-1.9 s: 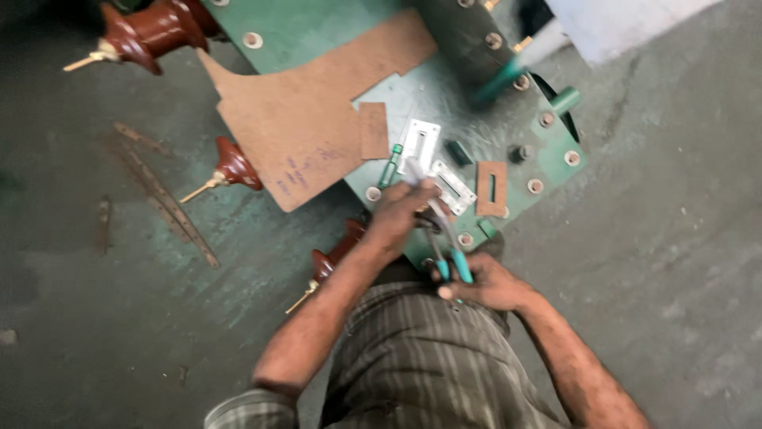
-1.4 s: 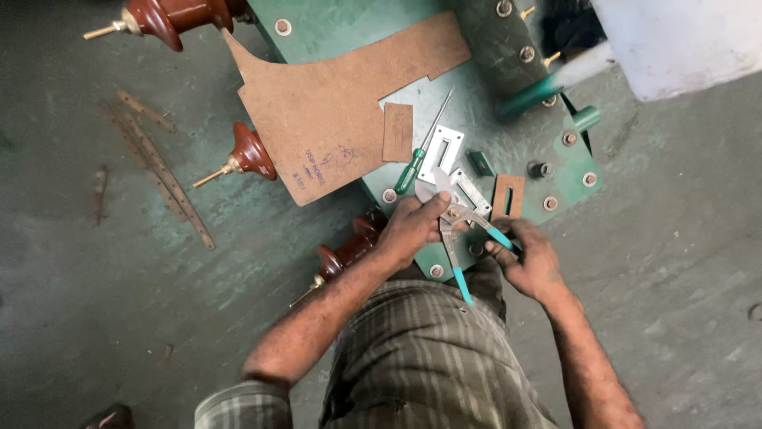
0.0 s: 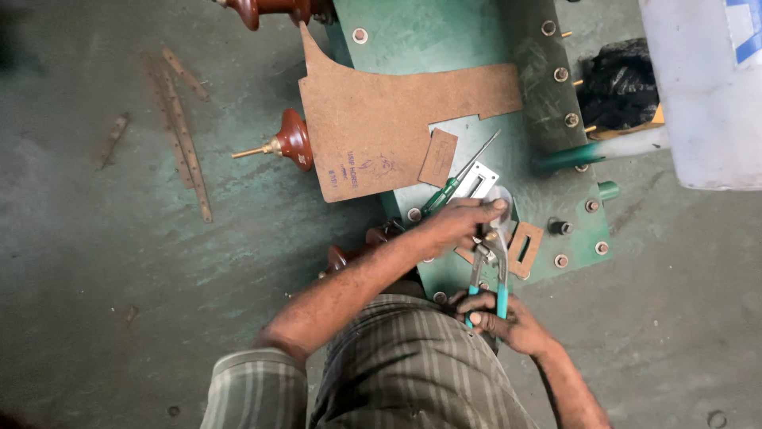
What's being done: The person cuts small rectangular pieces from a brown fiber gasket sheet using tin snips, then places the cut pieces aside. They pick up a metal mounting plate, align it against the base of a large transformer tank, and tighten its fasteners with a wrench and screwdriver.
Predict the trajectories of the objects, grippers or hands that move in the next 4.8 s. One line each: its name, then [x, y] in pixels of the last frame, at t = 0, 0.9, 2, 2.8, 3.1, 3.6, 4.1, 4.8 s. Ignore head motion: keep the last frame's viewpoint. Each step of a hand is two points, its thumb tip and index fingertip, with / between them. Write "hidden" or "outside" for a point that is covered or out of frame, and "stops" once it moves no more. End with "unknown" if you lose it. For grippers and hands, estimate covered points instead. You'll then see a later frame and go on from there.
tin snips with teal handles: [493, 242] [535, 212] [549, 228] [553, 239] [552, 245] [555, 245] [535, 228] [484, 287]
small rectangular brown gasket piece: [437, 157] [456, 260] [467, 285] [463, 295] [468, 305] [469, 311] [468, 292] [505, 230]
left hand: [502, 201]/[503, 218] [429, 270]/[458, 250] [462, 301]/[472, 294] [452, 316]/[457, 276] [460, 311]/[460, 294] [460, 311]/[467, 292] [467, 286]/[468, 273] [500, 222]/[501, 209]
right hand: [473, 318]/[464, 313] [495, 259]/[469, 248] [487, 284]/[467, 274] [472, 312]/[471, 283] [475, 315]/[471, 289] [476, 317]/[471, 298] [483, 296]/[473, 284] [468, 370]/[457, 353]

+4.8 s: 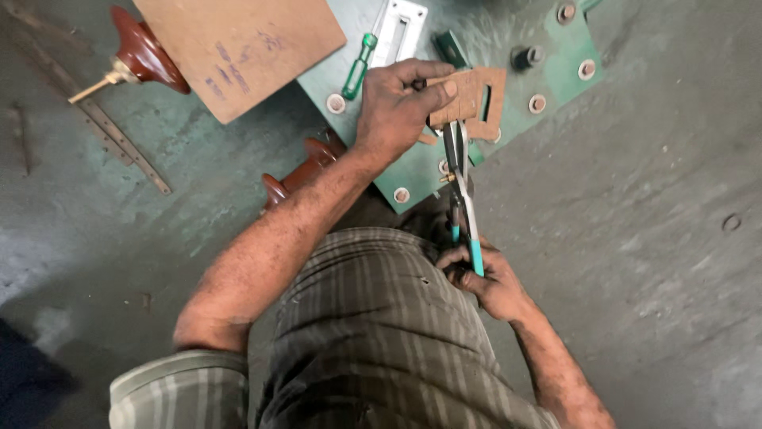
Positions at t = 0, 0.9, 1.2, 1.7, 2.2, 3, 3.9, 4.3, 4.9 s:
tin snips with teal handles: [460, 182] [468, 195] [477, 199] [477, 201] [456, 200] [455, 200] [453, 192] [455, 192] [442, 190]
small rectangular brown gasket piece: [456, 98] [470, 135] [476, 146] [481, 148] [467, 142] [467, 144] [473, 137] [478, 137] [466, 139]
left hand: [449, 88]/[449, 70] [471, 127]/[471, 110] [481, 138]/[478, 122] [478, 145]/[475, 128] [463, 140]/[464, 126] [463, 145]/[465, 128] [466, 138]/[468, 119] [476, 138]/[479, 120] [466, 137]/[469, 122]
right hand: [461, 282]/[445, 267] [454, 295]/[436, 259] [464, 298]/[443, 263] [464, 274]/[470, 231] [455, 263]/[450, 241] [451, 254]/[444, 231] [444, 257]/[442, 219] [429, 252]/[442, 214] [436, 230]/[436, 217]

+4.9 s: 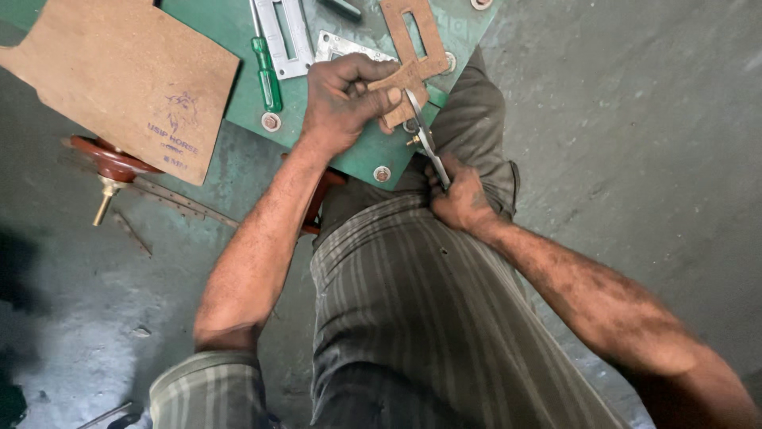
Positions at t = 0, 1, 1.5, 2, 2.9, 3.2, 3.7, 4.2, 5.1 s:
small rectangular brown gasket piece: [401, 94] [339, 65] [386, 70] [401, 83] [397, 90] [389, 95] [393, 96] [396, 99] [393, 106]
left hand: [397, 93]/[396, 74] [324, 59]/[320, 37] [373, 70]/[371, 50] [389, 84]/[386, 60] [385, 90]/[382, 73] [378, 92]/[376, 77] [382, 97]/[379, 80] [382, 94]/[385, 79] [379, 104]/[384, 88]
right hand: [437, 183]/[432, 171] [456, 217]/[438, 205] [457, 222]/[444, 210] [459, 224]/[449, 210] [455, 216]/[445, 207] [454, 220]/[440, 211] [446, 216]/[435, 205] [448, 219]/[432, 190] [441, 199]/[422, 175]

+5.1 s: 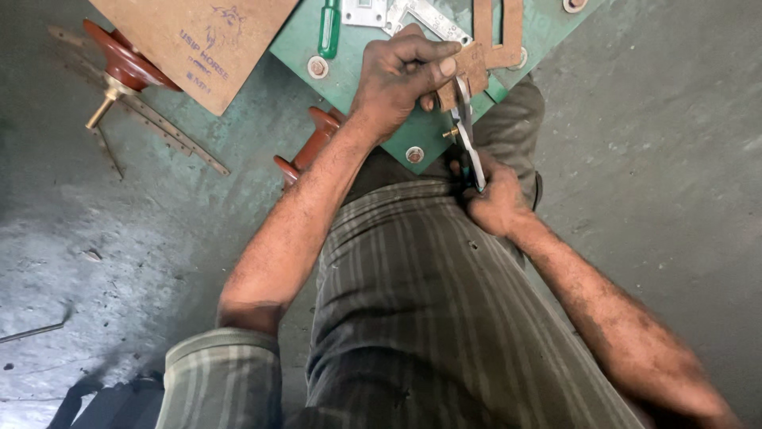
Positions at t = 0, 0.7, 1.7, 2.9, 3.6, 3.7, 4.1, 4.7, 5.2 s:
tin snips with teal handles: [464, 136] [460, 136] [447, 134] [484, 90] [453, 18] [467, 42] [436, 136] [410, 127] [391, 125]
small rectangular brown gasket piece: [462, 74] [458, 71] [440, 70] outside [382, 129] [359, 114] [317, 21] outside outside
left hand: [449, 67]/[457, 51] [442, 61]/[451, 47] [421, 63]/[426, 53] outside [335, 109]/[375, 111] [323, 91]/[353, 81] [281, 8]/[298, 2] outside outside
right hand: [471, 193]/[457, 161] [465, 180]/[458, 164] [455, 167]/[460, 160] [471, 175]/[464, 162] [416, 137]/[429, 122] [439, 165]/[437, 134] [450, 234]/[434, 205] [471, 251]/[453, 242] [469, 238]/[450, 233]

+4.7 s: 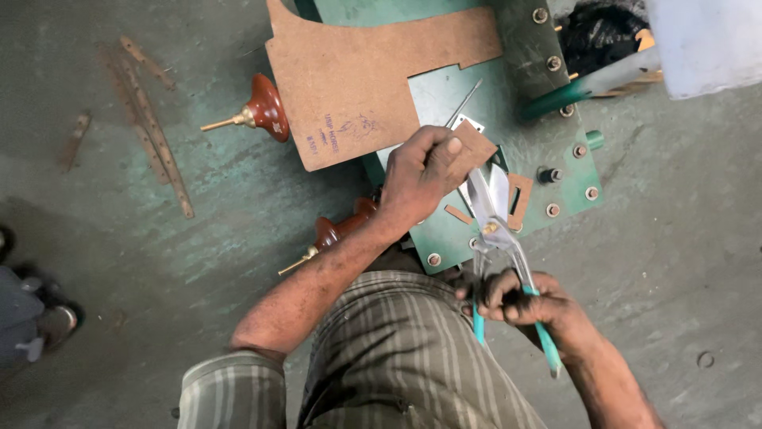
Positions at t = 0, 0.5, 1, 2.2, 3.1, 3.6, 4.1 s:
tin snips with teal handles: [495, 235] [480, 230] [468, 237] [466, 265] [553, 233] [551, 202] [588, 246]
small rectangular brown gasket piece: [468, 151] [461, 148] [451, 154] [456, 197] [464, 191] [467, 243] [483, 209]
left hand: [457, 143]/[453, 142] [448, 138]/[448, 146] [469, 212]/[454, 157] [453, 240]/[455, 191] [467, 224]/[464, 159] [483, 251]/[469, 224] [480, 246]/[442, 145]
right hand: [515, 317]/[495, 313] [508, 312]/[496, 305] [507, 321]/[490, 314] [457, 300]/[447, 303] [506, 271]/[500, 257] [488, 240]/[491, 230] [499, 253]/[506, 244]

